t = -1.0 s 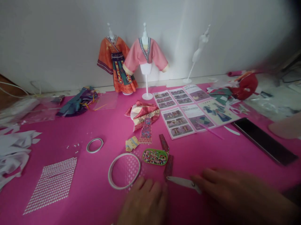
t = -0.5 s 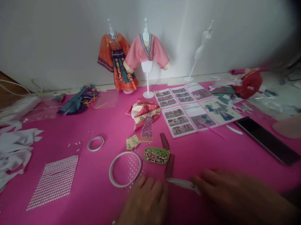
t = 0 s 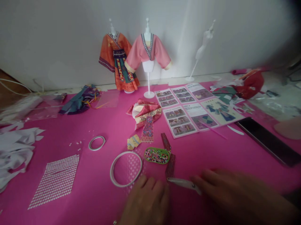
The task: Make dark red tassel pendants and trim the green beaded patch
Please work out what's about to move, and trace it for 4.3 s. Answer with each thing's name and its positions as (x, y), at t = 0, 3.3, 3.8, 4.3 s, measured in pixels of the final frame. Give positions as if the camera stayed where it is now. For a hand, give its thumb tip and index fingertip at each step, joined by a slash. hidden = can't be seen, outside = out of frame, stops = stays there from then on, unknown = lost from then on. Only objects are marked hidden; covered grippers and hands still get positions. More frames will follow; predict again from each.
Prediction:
red-handled scissors: (194, 186) hidden hidden (200, 162)
dark red fabric pendant strip: (171, 166) (175, 171) stops
left hand: (166, 189)/(168, 194) (158, 175)/(161, 168) (148, 158)/(155, 155) (155, 157)/(161, 156)

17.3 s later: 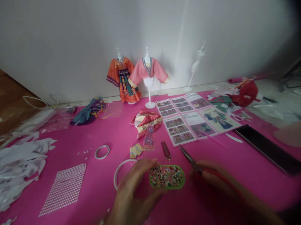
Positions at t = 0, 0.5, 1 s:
green oval beaded patch: (167, 177) (168, 179) (159, 168)
left hand: (162, 188)/(154, 164) (161, 192)/(153, 167) (153, 174)/(145, 154)

